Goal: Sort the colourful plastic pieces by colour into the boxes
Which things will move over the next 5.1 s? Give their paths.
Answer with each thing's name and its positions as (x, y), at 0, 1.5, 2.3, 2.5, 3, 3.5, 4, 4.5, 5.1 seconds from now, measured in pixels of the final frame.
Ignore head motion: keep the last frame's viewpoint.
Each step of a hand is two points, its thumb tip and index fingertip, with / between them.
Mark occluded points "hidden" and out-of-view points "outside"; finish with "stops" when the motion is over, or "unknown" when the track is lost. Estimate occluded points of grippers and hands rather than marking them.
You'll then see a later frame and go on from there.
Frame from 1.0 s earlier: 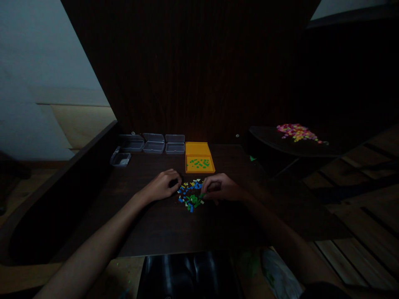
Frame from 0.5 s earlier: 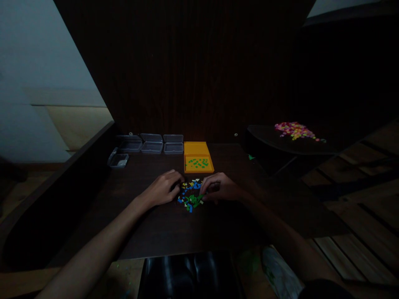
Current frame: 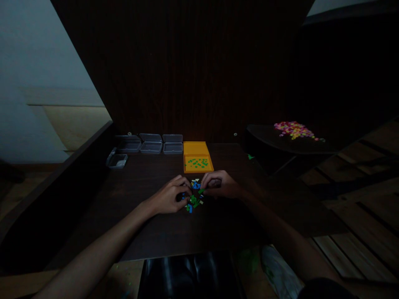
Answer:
small green plastic piece: (202, 192) (190, 164) hidden hidden hidden hidden hidden hidden hidden
small green plastic piece: hidden hidden (190, 194) (189, 186) (189, 184) (190, 184) (190, 183) (195, 166) (191, 163)
left hand: (189, 199)/(192, 199) (190, 197)/(190, 198) (190, 193)/(190, 195) (189, 187)/(189, 188) (189, 185)/(186, 182) (189, 187)/(189, 179) (188, 186)/(188, 175) (185, 182)/(187, 179) (185, 183)/(188, 180)
right hand: (204, 196)/(203, 190) (192, 166)/(189, 166) (193, 165)/(192, 167) (195, 176)/(193, 177) (192, 189)/(189, 185) (193, 186)/(191, 184) (193, 186)/(190, 183) (196, 166)/(194, 167) (194, 163)/(191, 163)

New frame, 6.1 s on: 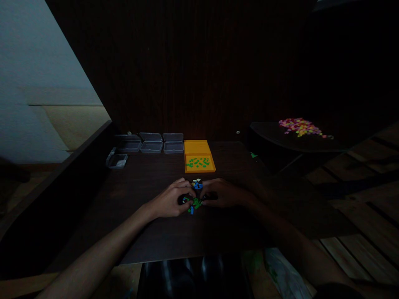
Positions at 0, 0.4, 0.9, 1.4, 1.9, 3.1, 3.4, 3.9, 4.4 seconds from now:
small green plastic piece: hidden hidden hidden (200, 198) (199, 194) (209, 172) (211, 166) (210, 163) hidden
small green plastic piece: hidden hidden hidden hidden hidden (189, 194) (190, 191) (190, 188) (189, 184)
left hand: (191, 202)/(196, 201) (189, 202)/(195, 202) (189, 203)/(192, 203) (190, 204)/(192, 203) (186, 203)/(188, 202) (189, 194)/(189, 195) (189, 191)/(189, 192) (190, 190)/(191, 187) (187, 185)/(188, 179)
right hand: (204, 205)/(201, 201) (206, 204)/(202, 201) (205, 204)/(201, 204) (204, 201)/(202, 202) (201, 195)/(201, 198) (210, 172)/(210, 175) (213, 165)/(213, 168) (211, 163)/(211, 167) (194, 186)/(190, 185)

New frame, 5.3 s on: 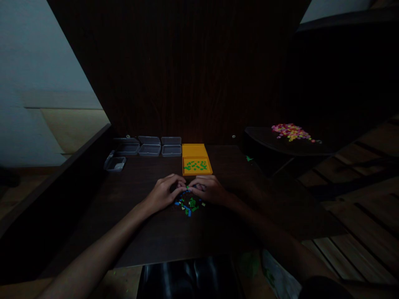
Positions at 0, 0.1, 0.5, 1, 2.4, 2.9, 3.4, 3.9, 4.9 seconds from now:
small green plastic piece: (188, 188) (189, 186) (192, 182) (201, 170) hidden hidden hidden hidden hidden
small green plastic piece: hidden hidden hidden hidden (186, 191) (187, 187) (187, 186) (188, 185) (200, 162)
left hand: (184, 189)/(185, 185) (182, 191)/(184, 192) (179, 200)/(183, 202) (182, 201)/(185, 204) (185, 191)/(187, 193) (185, 187)/(187, 182) (185, 188)/(187, 184) (185, 187)/(186, 187) (182, 186)/(186, 182)
right hand: (190, 189)/(190, 188) (191, 188)/(191, 188) (194, 183)/(194, 184) (202, 170)/(201, 172) (198, 182)/(192, 183) (190, 190)/(187, 189) (192, 187)/(189, 187) (191, 188)/(189, 186) (202, 163)/(200, 164)

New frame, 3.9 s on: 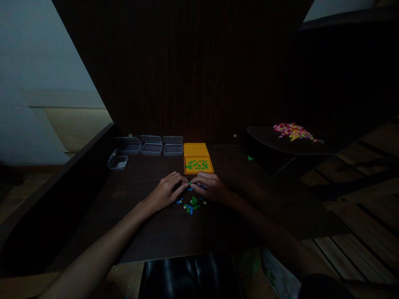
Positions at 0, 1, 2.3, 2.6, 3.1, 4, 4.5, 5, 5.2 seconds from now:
small green plastic piece: (190, 184) (201, 161) hidden hidden hidden hidden hidden hidden hidden
small green plastic piece: hidden hidden hidden hidden hidden (196, 199) (196, 194) (200, 179) (202, 165)
left hand: (187, 186)/(188, 186) (184, 185)/(188, 181) (189, 203)/(191, 205) (187, 200)/(188, 203) (189, 201)/(191, 203) (191, 202)/(192, 204) (189, 195)/(191, 197) (186, 192)/(188, 193) (185, 189)/(187, 189)
right hand: (192, 187)/(190, 185) (204, 162)/(202, 163) (200, 200)/(197, 201) (200, 201)/(196, 201) (201, 202)/(196, 201) (200, 202)/(198, 202) (198, 196)/(199, 197) (202, 180)/(201, 181) (204, 166)/(202, 167)

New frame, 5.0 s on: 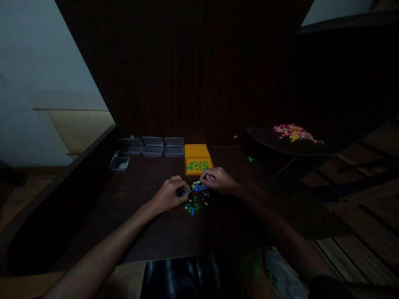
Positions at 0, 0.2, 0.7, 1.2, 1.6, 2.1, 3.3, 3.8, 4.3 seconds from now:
small green plastic piece: (201, 180) (203, 166) (199, 162) hidden hidden hidden hidden hidden hidden
small green plastic piece: (189, 193) (187, 191) (186, 185) (185, 182) (187, 181) (190, 184) (191, 184) (192, 182) (210, 162)
left hand: (187, 193)/(189, 193) (186, 190)/(188, 190) (186, 186)/(189, 185) (184, 182)/(187, 176) (185, 185)/(187, 175) (187, 186)/(189, 177) (187, 186)/(189, 176) (187, 186)/(190, 178) (192, 198)/(194, 198)
right hand: (202, 181)/(201, 182) (205, 167)/(202, 168) (200, 161)/(199, 162) (203, 162)/(200, 162) (192, 185)/(188, 180) (191, 188)/(188, 183) (193, 186)/(190, 183) (194, 184)/(192, 182) (211, 162)/(210, 162)

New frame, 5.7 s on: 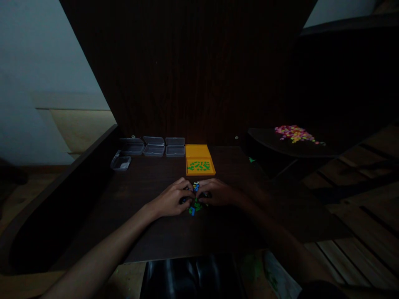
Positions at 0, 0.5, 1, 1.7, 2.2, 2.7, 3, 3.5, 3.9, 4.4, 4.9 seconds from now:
small green plastic piece: hidden hidden (198, 197) (199, 191) (198, 169) (195, 167) hidden hidden hidden hidden hidden
small green plastic piece: hidden hidden hidden hidden (193, 189) (191, 187) (191, 184) (191, 185) (190, 186) (193, 182) (200, 169)
left hand: (192, 201)/(195, 202) (192, 202)/(195, 203) (193, 201)/(194, 203) (195, 199)/(194, 202) (192, 190)/(193, 192) (190, 189)/(192, 190) (189, 186)/(192, 186) (190, 188)/(189, 184) (190, 188)/(188, 182) (191, 187)/(190, 179) (194, 196)/(195, 197)
right hand: (200, 201)/(196, 200) (201, 201)/(197, 201) (201, 200)/(198, 200) (200, 192)/(199, 193) (200, 169)/(200, 171) (197, 168)/(196, 169) (198, 168)/(196, 170) (195, 187)/(191, 187) (194, 188)/(189, 188) (195, 183)/(193, 182) (202, 169)/(201, 171)

